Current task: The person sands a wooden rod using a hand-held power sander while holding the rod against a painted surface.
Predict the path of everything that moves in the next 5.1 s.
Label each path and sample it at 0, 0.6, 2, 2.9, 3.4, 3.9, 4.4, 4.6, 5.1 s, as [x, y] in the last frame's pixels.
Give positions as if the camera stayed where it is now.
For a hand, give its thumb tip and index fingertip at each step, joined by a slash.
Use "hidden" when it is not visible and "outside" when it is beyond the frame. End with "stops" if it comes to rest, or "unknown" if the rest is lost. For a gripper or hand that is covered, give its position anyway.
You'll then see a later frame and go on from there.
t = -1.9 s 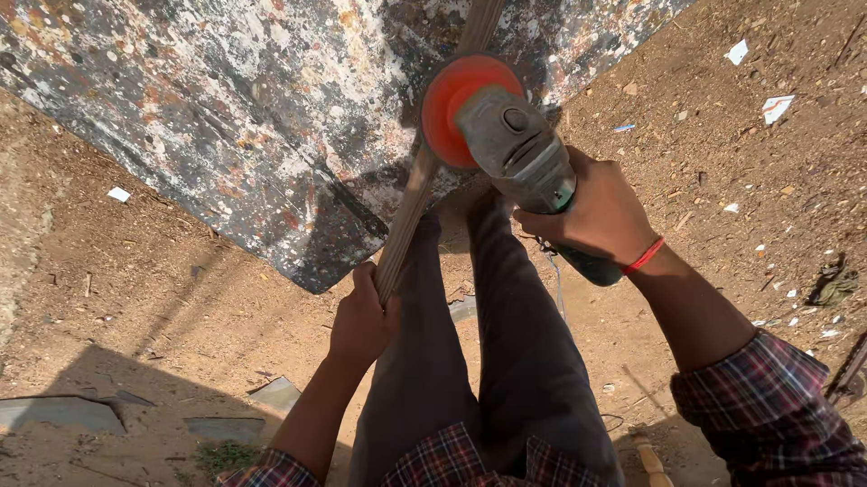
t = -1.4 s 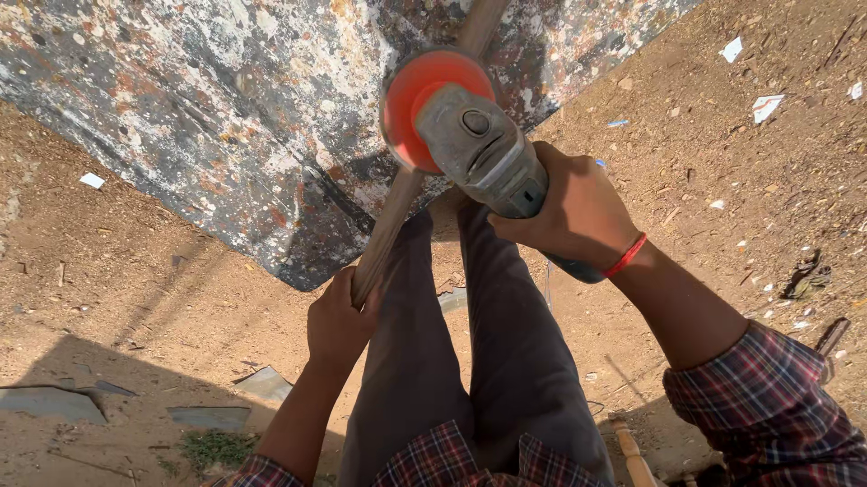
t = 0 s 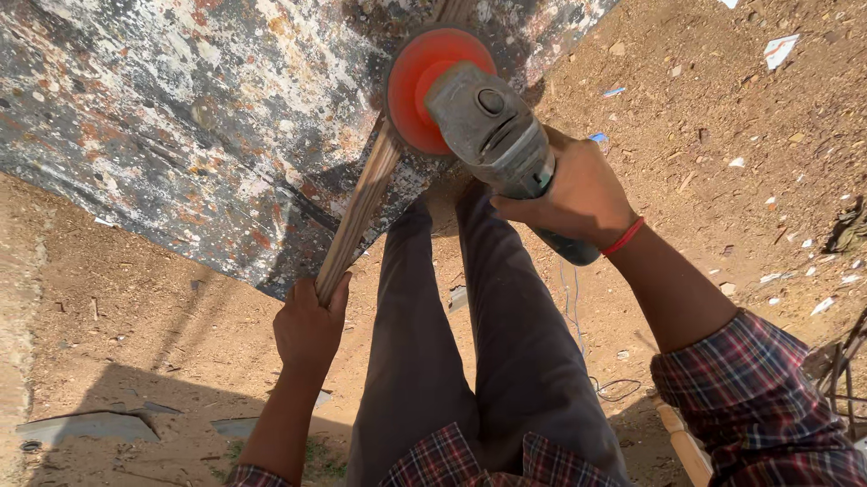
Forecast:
power sander with orange disc: [501, 142] [471, 156] [499, 142] [568, 70] [501, 112] [453, 179] [480, 116] [448, 187] [487, 91]
wooden rod: [382, 152] [368, 169] [380, 154] [393, 146] [378, 146] [367, 200] [376, 152] [362, 201] [376, 158]
left hand: [347, 281]/[316, 291] [343, 280]/[315, 290] [352, 283]/[331, 294] [359, 295]/[334, 289] [347, 289]/[338, 285] [363, 295]/[338, 284] [352, 292]/[348, 279] [348, 291]/[346, 272] [342, 289]/[342, 267]
right hand: [502, 201]/[512, 138] [488, 211]/[502, 144] [496, 200]/[506, 141] [533, 92]/[544, 53] [487, 174]/[506, 118] [467, 227]/[485, 161] [483, 183]/[503, 121] [456, 241]/[475, 170] [480, 151]/[500, 93]

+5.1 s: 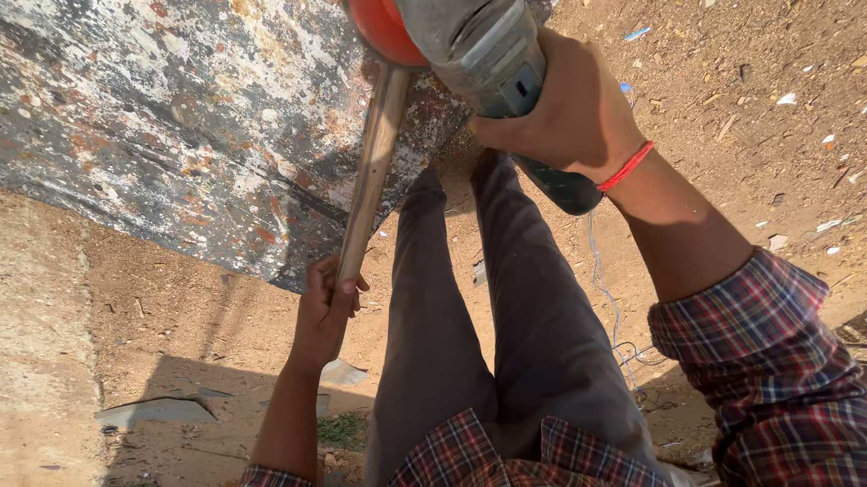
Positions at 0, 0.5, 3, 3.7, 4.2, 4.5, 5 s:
power sander with orange disc: [488, 61] [581, 49] [431, 149] [440, 86] [413, 183] [488, 57] [398, 183]
wooden rod: [379, 142] [389, 137] [357, 188] [348, 160] [338, 214] [337, 160] [336, 214]
left hand: [351, 280]/[352, 257] [359, 281]/[359, 282] [371, 275]/[353, 265] [373, 281]/[348, 272] [339, 279]/[351, 257] [322, 272]/[354, 266] [374, 286]/[342, 269]
right hand: [483, 129]/[502, 62] [542, 61]/[543, 14] [450, 201]/[453, 117] [446, 154]/[454, 89] [435, 233]/[445, 157] [454, 104]/[449, 14] [428, 240]/[434, 164]

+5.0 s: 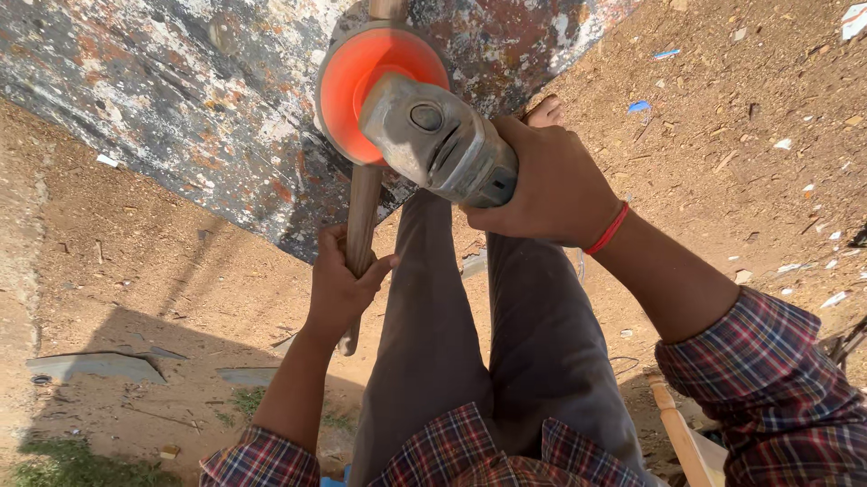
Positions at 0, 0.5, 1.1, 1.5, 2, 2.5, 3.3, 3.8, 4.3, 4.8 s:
power sander with orange disc: [450, 152] [491, 84] [487, 111] [478, 110] [470, 81] [466, 60] [639, 100] [757, 183] [692, 160] [568, 120]
wooden rod: [366, 176] [388, 152] [395, 165] [380, 165] [373, 155] [358, 137] [296, 99] [350, 63] [399, 31] [441, 109]
left hand: [393, 256]/[360, 233] [397, 257]/[363, 237] [403, 264]/[379, 225] [375, 256]/[383, 223] [395, 263]/[375, 221] [401, 254]/[374, 255] [336, 103]/[334, 97] unknown
right hand: [469, 214]/[488, 140] [486, 157]/[498, 99] [475, 183]/[479, 133] [472, 184]/[474, 134] [453, 129]/[453, 77] [445, 107]/[443, 50] [612, 154]/[586, 116] [751, 217]/[718, 181] [646, 221]/[646, 165] [532, 183]/[560, 138]

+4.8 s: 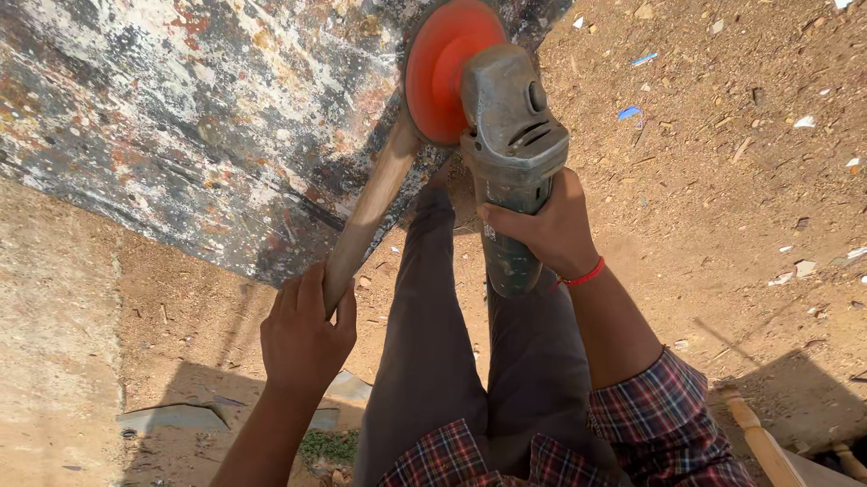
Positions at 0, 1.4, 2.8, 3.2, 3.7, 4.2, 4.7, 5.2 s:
power sander with orange disc: [512, 149] [547, 68] [603, 60] [595, 62] [597, 49] [582, 57] [593, 84] [574, 122]
wooden rod: [396, 156] [422, 146] [459, 131] [454, 131] [451, 153] [455, 151] [456, 156] [458, 159]
left hand: [347, 284]/[320, 264] [372, 321]/[353, 288] [408, 345]/[395, 339] [415, 351]/[391, 299] [401, 344]/[410, 309] [407, 321]/[401, 284] [405, 312]/[386, 275] [395, 307]/[369, 317]
right hand: [486, 214]/[511, 165] [520, 118]/[519, 81] [596, 94]/[549, 69] [596, 91]/[538, 70] [565, 99]/[557, 80] [551, 129]/[560, 102] [569, 157]/[582, 122] [564, 191]/[581, 150]

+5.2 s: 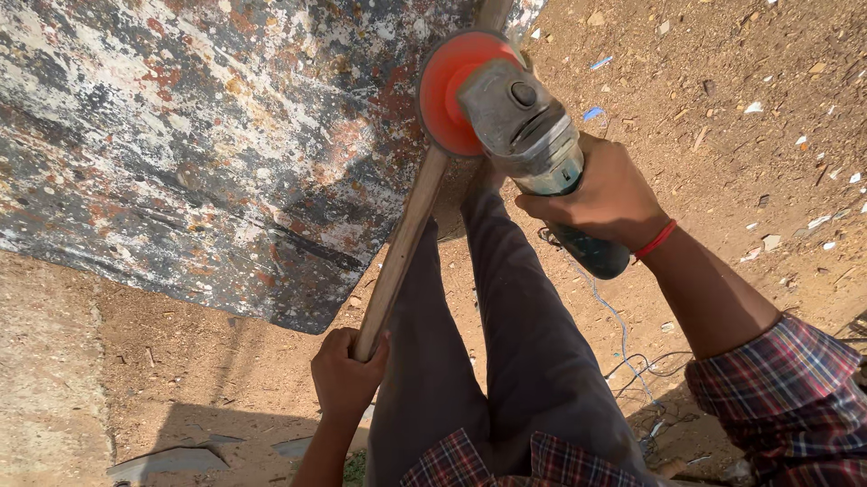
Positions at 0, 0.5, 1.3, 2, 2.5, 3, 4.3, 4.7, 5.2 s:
power sander with orange disc: [528, 138] [519, 179] [563, 96] [521, 156] [549, 128] [611, 98] [444, 178] [559, 82] [667, 128]
wooden rod: [428, 183] [424, 201] [419, 172] [415, 179] [416, 174] [392, 155] [372, 204] [387, 162] [340, 128]
left hand: [387, 335]/[363, 349] [380, 344]/[359, 353] [366, 346]/[347, 356] [359, 329]/[337, 332] [354, 318]/[324, 329] [351, 318]/[321, 332] [343, 321]/[322, 312] [344, 316]/[325, 312] [320, 216]/[264, 197]
right hand: [529, 203]/[539, 162] [518, 235]/[527, 189] [544, 163]/[549, 131] [520, 211]/[533, 165] [537, 192]/[549, 154] [584, 163]/[591, 132] [455, 234]/[467, 171] [540, 100]/[538, 65] [642, 176]/[634, 141]

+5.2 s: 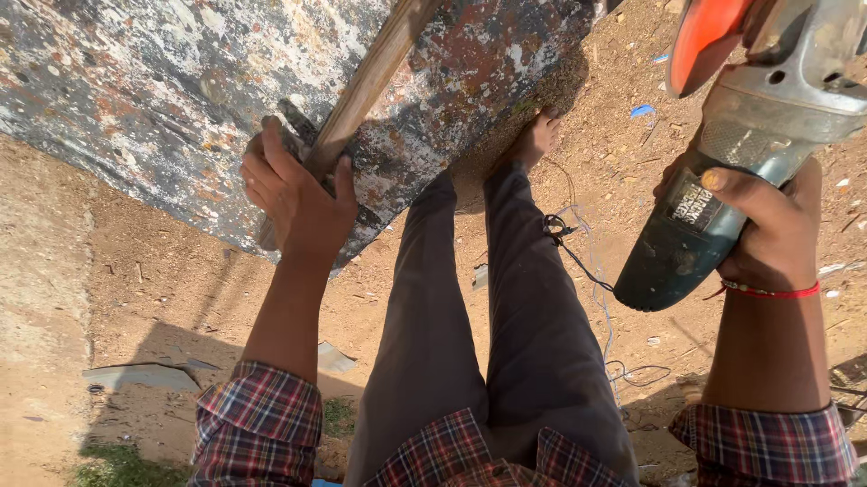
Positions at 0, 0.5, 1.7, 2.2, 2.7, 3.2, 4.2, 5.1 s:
power sander with orange disc: [759, 129] [793, 199] [759, 189] [624, 168] [542, 123] [577, 117] [618, 88] [649, 109]
wooden rod: hidden hidden [370, 11] [352, 58] [392, 116] [405, 100] [444, 131] [485, 100]
right hand: [713, 179]/[713, 138] [765, 240]/[751, 215] [712, 236]/[707, 206] [580, 240]/[597, 191] [520, 199]/[541, 147] [539, 186]/[551, 139] [581, 164]/[587, 123] [632, 168]/[582, 119]

